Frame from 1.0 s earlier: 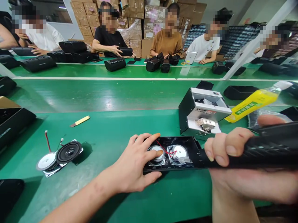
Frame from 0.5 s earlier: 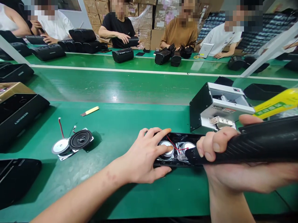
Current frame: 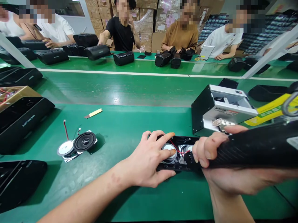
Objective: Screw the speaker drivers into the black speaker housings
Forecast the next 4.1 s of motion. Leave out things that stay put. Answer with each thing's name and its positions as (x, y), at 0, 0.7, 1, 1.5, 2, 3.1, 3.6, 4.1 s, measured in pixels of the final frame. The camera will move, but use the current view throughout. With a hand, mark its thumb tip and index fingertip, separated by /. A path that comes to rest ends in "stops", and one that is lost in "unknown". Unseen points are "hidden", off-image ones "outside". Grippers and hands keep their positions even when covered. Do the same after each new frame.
black electric screwdriver: (249, 149) (280, 154) hidden outside outside hidden hidden hidden
left hand: (173, 175)/(173, 157) (171, 173)/(177, 157) (160, 169)/(172, 152) (157, 164)/(164, 150) (159, 164)/(164, 150) (163, 176)/(165, 155) stops

